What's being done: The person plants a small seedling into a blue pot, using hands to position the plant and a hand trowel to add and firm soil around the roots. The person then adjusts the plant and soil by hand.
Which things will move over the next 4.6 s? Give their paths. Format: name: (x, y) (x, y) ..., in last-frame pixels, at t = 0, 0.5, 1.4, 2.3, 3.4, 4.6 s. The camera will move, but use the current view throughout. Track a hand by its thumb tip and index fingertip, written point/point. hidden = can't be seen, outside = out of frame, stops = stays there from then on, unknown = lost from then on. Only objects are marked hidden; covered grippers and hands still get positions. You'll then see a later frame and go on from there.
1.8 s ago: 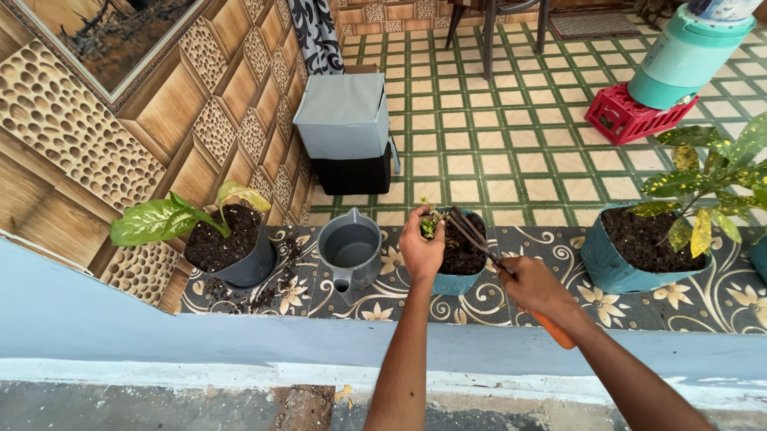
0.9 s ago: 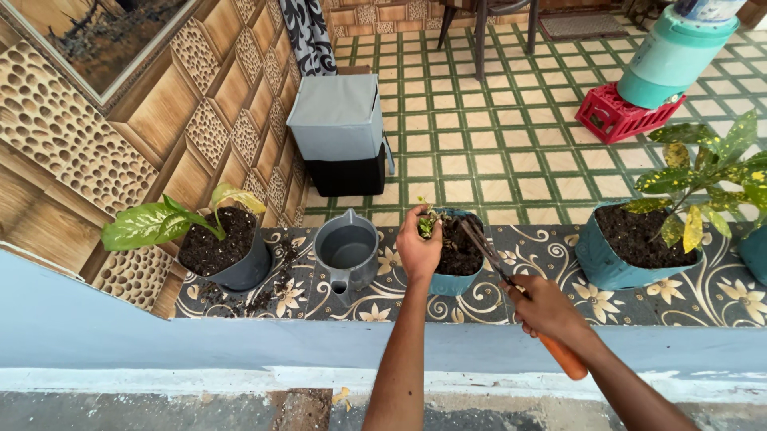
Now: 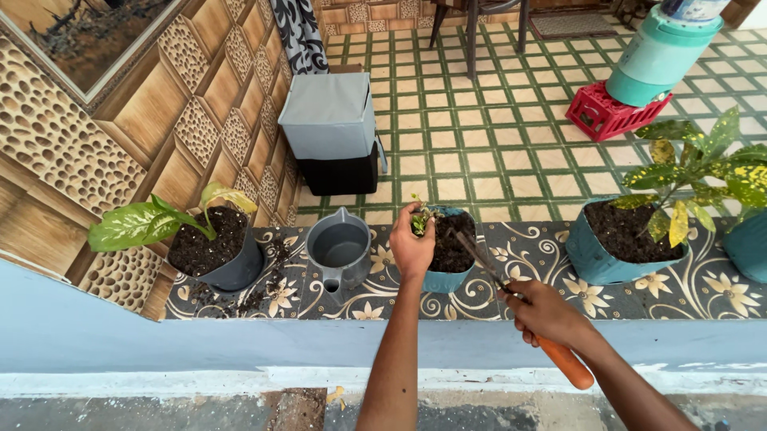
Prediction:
hand cultivator with orange handle: (513, 297) (507, 303) (487, 272) (494, 273) (442, 287) (455, 307)
left hand: (430, 220)/(419, 205) (446, 220)/(429, 202) (403, 254)/(396, 243) (415, 270)/(403, 259) (413, 266)/(403, 251) (411, 266)/(401, 251)
right hand: (504, 298)/(498, 302) (502, 304)/(491, 304) (482, 265)/(474, 270) (492, 272)/(481, 276) (435, 274)/(437, 286) (442, 297)/(444, 310)

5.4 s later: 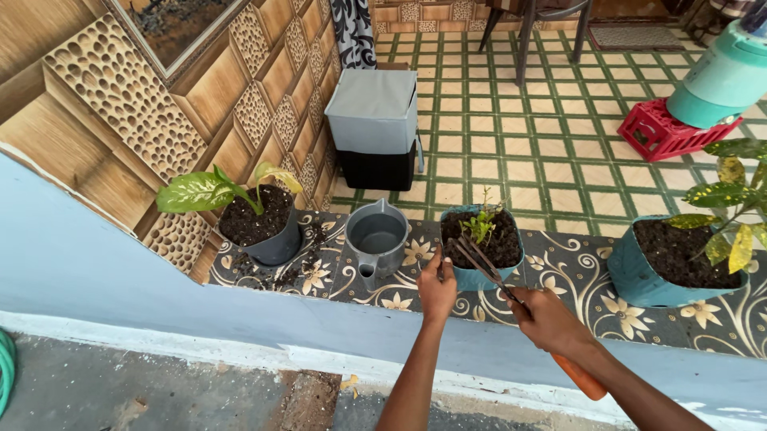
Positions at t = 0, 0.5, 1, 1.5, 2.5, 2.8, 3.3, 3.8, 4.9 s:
hand cultivator with orange handle: (520, 306) (515, 300) (554, 304) (559, 295) (595, 270) (591, 281) (570, 298) (511, 304) (503, 321)
left hand: (448, 260)/(439, 245) (448, 260)/(438, 244) (448, 263)/(440, 250) (445, 264)/(437, 247) (446, 262)/(438, 244) (448, 262)/(439, 245) (448, 255)/(439, 244) (511, 284)/(501, 277) (502, 290)/(494, 279)
right hand: (514, 305)/(505, 304) (506, 299)/(498, 299) (548, 307)/(533, 308) (548, 297)/(543, 293) (598, 276)/(581, 259) (582, 286)/(575, 280) (565, 300)/(550, 296) (514, 319)/(518, 314) (495, 236)/(494, 224)

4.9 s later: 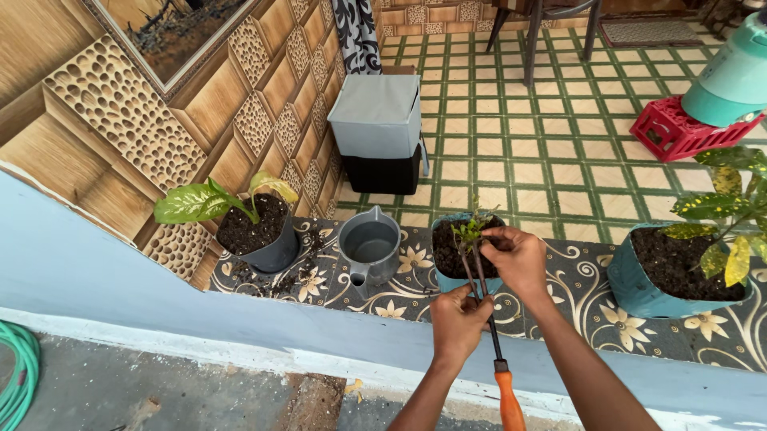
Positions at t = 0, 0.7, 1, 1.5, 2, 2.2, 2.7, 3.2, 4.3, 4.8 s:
hand cultivator with orange handle: (493, 329) (487, 330) (483, 330) (482, 330) (479, 328) (483, 333) (478, 335) (474, 337) (504, 341) (560, 318)
left hand: (491, 298)/(485, 287) (474, 293)/(481, 298) (470, 295)/(477, 299) (472, 295)/(482, 298) (466, 293)/(480, 296) (471, 298)/(482, 301) (470, 301)/(481, 304) (464, 303)/(473, 307) (502, 305)/(503, 298) (549, 300)/(548, 297)
right hand: (485, 244)/(485, 232) (500, 244)/(500, 237) (486, 263)/(484, 242) (489, 255)/(483, 245) (499, 247)/(491, 241) (482, 247)/(486, 235) (482, 252)/(491, 233) (493, 238)/(496, 235) (515, 369)/(505, 360) (557, 314)/(553, 315)

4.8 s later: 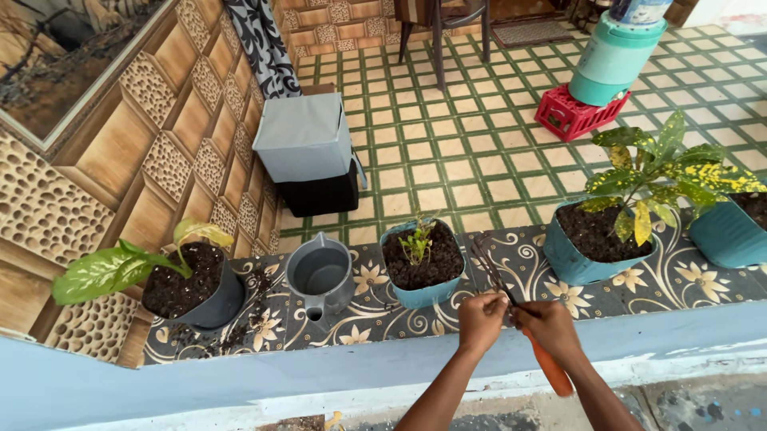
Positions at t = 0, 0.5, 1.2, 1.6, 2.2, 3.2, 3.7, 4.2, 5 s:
hand cultivator with orange handle: (519, 314) (511, 293) (519, 291) (464, 234) stops
left hand: (507, 299)/(505, 296) (509, 291)/(509, 291) (506, 293)/(506, 292) (428, 281)/(429, 275) (405, 266)/(403, 258) (397, 264)/(402, 259) (403, 252)/(404, 239) (435, 276)/(422, 279) (428, 270)/(424, 263)
right hand: (516, 310)/(513, 311) (506, 293)/(507, 290) (514, 286)/(516, 277) (472, 264)/(461, 249) (454, 240)/(451, 237) (445, 244)/(440, 234) (449, 237)/(439, 229) (443, 272)/(445, 255) (444, 258)/(440, 245)

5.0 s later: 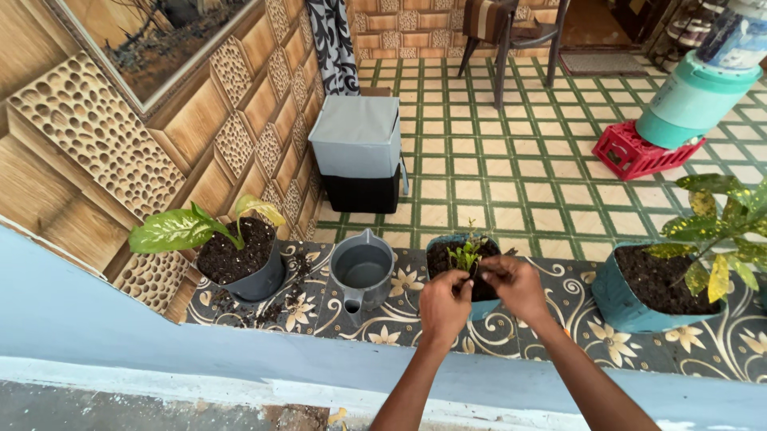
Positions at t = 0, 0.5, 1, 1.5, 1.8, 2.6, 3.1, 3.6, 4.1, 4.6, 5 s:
left hand: (469, 284)/(466, 276) (475, 275)/(474, 267) (460, 279)/(464, 268) (454, 282)/(453, 276) (450, 282)/(449, 273) (432, 285)/(432, 271) (435, 277)/(431, 267) (434, 255)/(437, 248) (442, 250)/(435, 264) (442, 237)/(430, 258) (444, 239)/(435, 260)
right hand: (485, 275)/(482, 261) (488, 276)/(481, 267) (489, 274)/(483, 263) (489, 273)/(489, 263) (489, 275)/(483, 268) (488, 285)/(491, 252) (483, 267)/(485, 250) (497, 253)/(486, 237) (498, 253)/(495, 218) (483, 248)/(475, 233) (479, 248)/(476, 234)

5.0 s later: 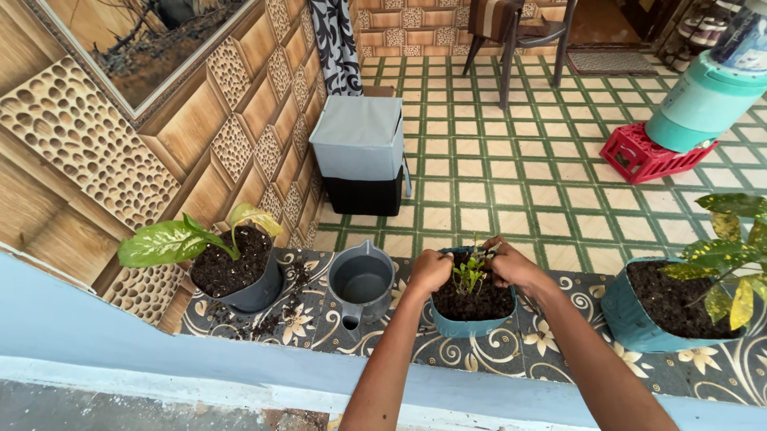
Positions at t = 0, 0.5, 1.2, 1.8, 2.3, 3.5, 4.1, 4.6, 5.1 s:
left hand: (451, 255)/(441, 278) (445, 253)/(453, 261) (449, 259)/(450, 251) (432, 278)/(440, 264) (442, 269)/(436, 280) (436, 294)/(438, 279) (464, 320)/(434, 277) (474, 321)/(435, 280) (469, 327)/(437, 282)
right hand: (488, 266)/(485, 250) (499, 271)/(487, 250) (496, 262)/(492, 254) (513, 270)/(501, 255) (514, 280)/(503, 269) (505, 319)/(506, 320) (492, 323)/(511, 304) (491, 321)/(505, 306) (492, 308)/(493, 303)

